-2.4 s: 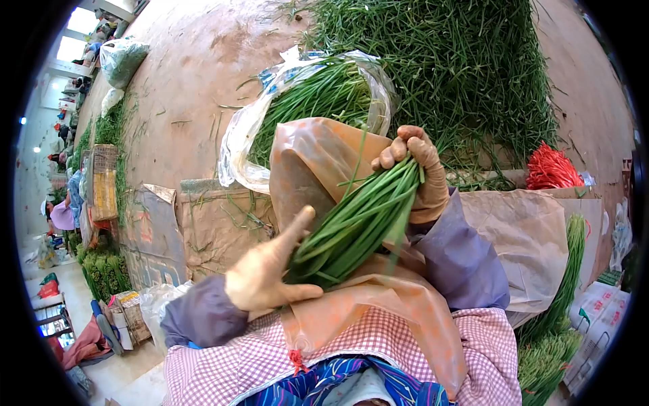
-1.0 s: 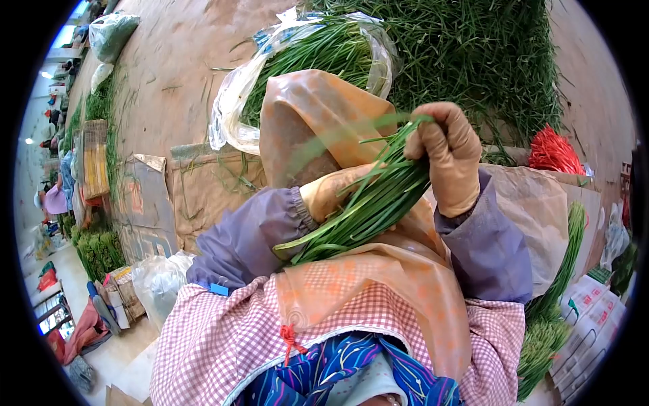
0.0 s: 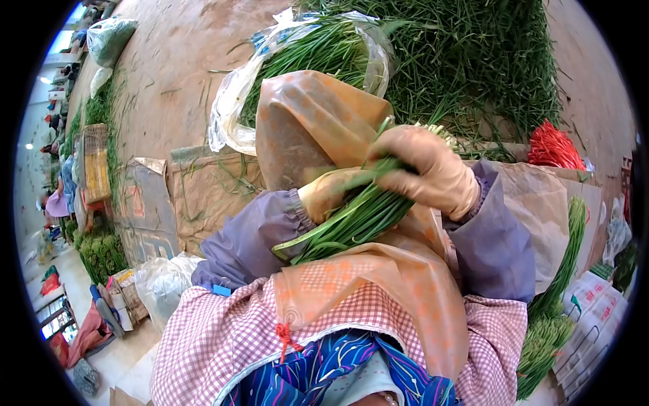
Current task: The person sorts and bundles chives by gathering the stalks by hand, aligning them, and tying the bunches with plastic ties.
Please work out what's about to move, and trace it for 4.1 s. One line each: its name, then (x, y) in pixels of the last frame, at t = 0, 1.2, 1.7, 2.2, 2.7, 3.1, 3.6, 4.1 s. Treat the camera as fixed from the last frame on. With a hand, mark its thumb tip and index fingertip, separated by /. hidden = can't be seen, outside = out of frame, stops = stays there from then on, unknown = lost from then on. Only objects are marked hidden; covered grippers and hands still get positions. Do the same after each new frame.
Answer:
bunch of green chives: (371, 206) (381, 199) (392, 172) (386, 176) (391, 184) (398, 180) (403, 177) (395, 184)
left hand: (376, 194)/(395, 185) (382, 185)/(403, 186) (392, 211)/(403, 186) (390, 215)/(396, 174) (393, 220)/(405, 167) (395, 224)/(407, 171) (399, 219)/(400, 154) (406, 217)/(417, 187)
right hand: (381, 175)/(378, 151) (412, 108)/(405, 100) (514, 89)/(511, 81) (461, 140)/(462, 139) (401, 142)/(402, 137) (497, 90)/(485, 101) (467, 130)/(442, 107) (456, 117)/(449, 101)

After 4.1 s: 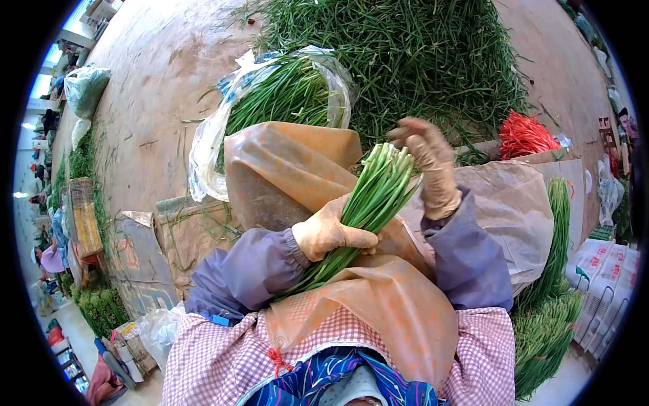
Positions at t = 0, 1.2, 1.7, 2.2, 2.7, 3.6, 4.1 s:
bunch of green chives: (363, 213) (364, 217) (364, 212) (472, 151) (472, 146) (436, 137) (459, 148)
left hand: (377, 243)/(385, 212) (365, 217)/(381, 191) (381, 225)/(380, 186) (344, 216)/(352, 178) (439, 180)/(448, 208) (432, 215)/(439, 191) (421, 229)/(449, 214)
right hand: (409, 140)/(402, 124) (424, 129)/(397, 116) (389, 154)/(391, 126) (546, 116)/(551, 105) (513, 136)/(532, 115) (456, 196)/(455, 195) (573, 151)/(569, 144)

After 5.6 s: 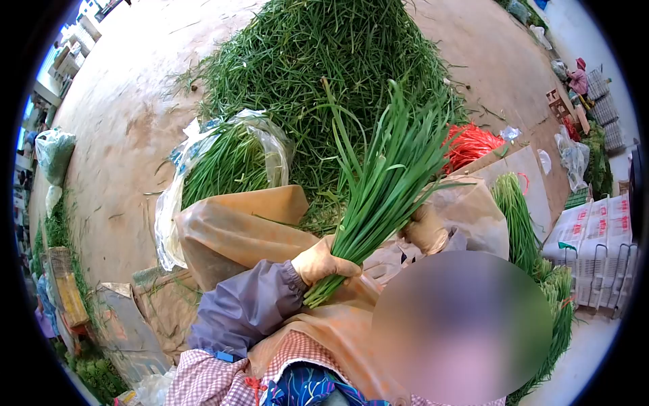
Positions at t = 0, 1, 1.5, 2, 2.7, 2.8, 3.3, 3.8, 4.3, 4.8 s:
bunch of green chives: (375, 198) (365, 222) (305, 198) (250, 228) (258, 244) (259, 244) (248, 258) (254, 262) (253, 269) (238, 274)
left hand: (358, 273)/(366, 255) (346, 264)/(343, 242) (251, 241)/(260, 209) (205, 286)/(203, 231) (211, 278)/(217, 237) (211, 276)/(218, 237) (213, 273)/(223, 236) (216, 278)/(231, 241) (218, 280)/(240, 250) (217, 279)/(227, 248)
right hand: (399, 216)/(395, 210) (347, 177)/(357, 171) (364, 149)/(357, 150) (391, 154)/(394, 147) (328, 209)/(321, 209) (332, 197)/(328, 190) (296, 198)/(300, 198) (312, 224)/(323, 218) (382, 172)/(382, 163) (274, 255)/(270, 246)

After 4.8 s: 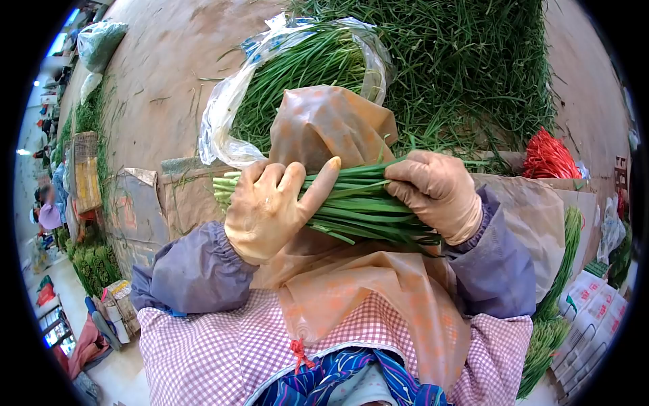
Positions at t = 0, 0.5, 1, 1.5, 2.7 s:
bunch of green chives: (335, 201) (328, 203) (384, 163) (424, 176) (478, 162)
left hand: (298, 199)/(332, 162) (298, 198)/(328, 164) (368, 133)/(407, 115) (417, 177)/(438, 163) (459, 164)/(456, 149)
right hand: (391, 191)/(392, 178) (381, 154)/(369, 133) (408, 227)/(371, 167) (436, 220)/(407, 189) (461, 203)/(461, 180)

